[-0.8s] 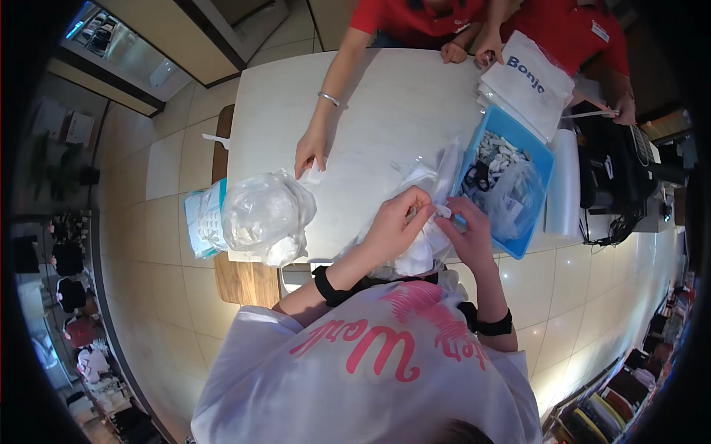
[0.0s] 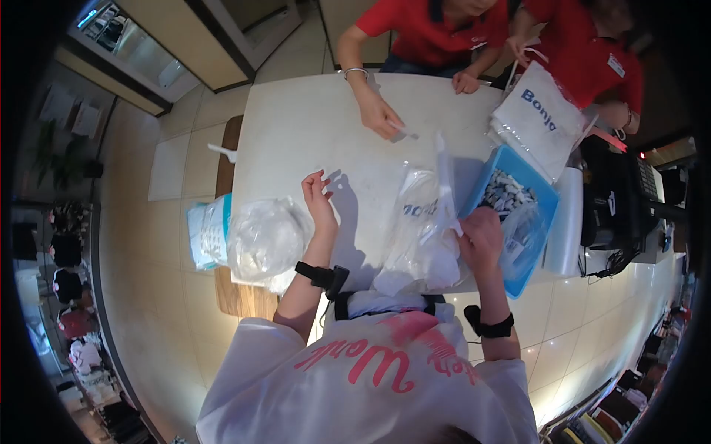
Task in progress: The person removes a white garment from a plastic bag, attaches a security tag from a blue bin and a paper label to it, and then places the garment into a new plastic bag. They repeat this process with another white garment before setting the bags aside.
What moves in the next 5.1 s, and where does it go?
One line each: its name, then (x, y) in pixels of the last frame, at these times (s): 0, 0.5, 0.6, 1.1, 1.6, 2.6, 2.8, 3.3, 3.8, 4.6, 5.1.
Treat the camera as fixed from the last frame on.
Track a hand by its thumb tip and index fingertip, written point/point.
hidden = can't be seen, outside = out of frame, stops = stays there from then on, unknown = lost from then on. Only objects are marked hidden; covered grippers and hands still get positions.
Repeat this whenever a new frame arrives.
white garment in clear plastic bag: (424, 228) (458, 210) (462, 216) (472, 223) (464, 225) (431, 249) (425, 265) (427, 267) (430, 270) (438, 260) (435, 241)
white paper barcode label: hidden hidden hidden hidden (400, 155) (430, 221) (434, 251) (421, 248) (426, 256) (439, 281) (405, 260)
left hand: (317, 176)/(320, 173) (494, 104)/(495, 91) (513, 127)/(519, 113) (442, 130)/(444, 115) (397, 169)/(395, 159) (425, 215)/(431, 199) (428, 241)/(437, 233) (415, 257)/(419, 247) (425, 262)/(429, 253) (424, 285)/(429, 277) (402, 263)/(404, 257)
right hand: (456, 231)/(459, 222) (464, 249)/(472, 241) (460, 254)/(467, 244) (468, 260)/(474, 255) (464, 259)/(469, 254) (438, 271)/(438, 265) (437, 269)/(435, 268) (442, 281)/(441, 275) (440, 274)/(444, 267) (435, 284)/(454, 286) (500, 189)/(504, 180)

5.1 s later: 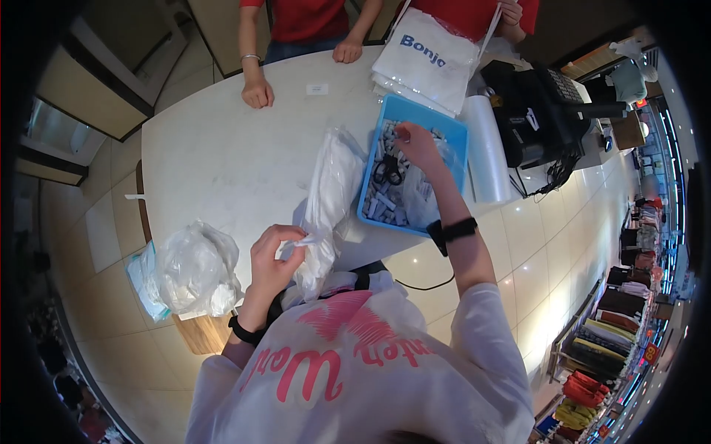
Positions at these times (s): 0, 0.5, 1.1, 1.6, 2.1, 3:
white garment in clear plastic bag: (325, 211) (321, 213) (321, 218) (319, 223) (321, 221) (320, 231)
white paper barcode label: (301, 241) (312, 239) (327, 232) (327, 235) (328, 233) (348, 235)
small white security tag: hidden (390, 133) (337, 225) (338, 226) (336, 226) (357, 234)
left hand: (300, 244)/(298, 238) (313, 243)/(312, 232) (317, 246)/(320, 238) (317, 249)/(321, 240) (318, 247)/(322, 239) (316, 260)/(293, 235)
right hand: (393, 137)/(395, 127) (387, 142)/(390, 136) (343, 222)/(336, 219) (346, 222)/(337, 219) (346, 224)/(337, 221) (348, 240)/(342, 229)

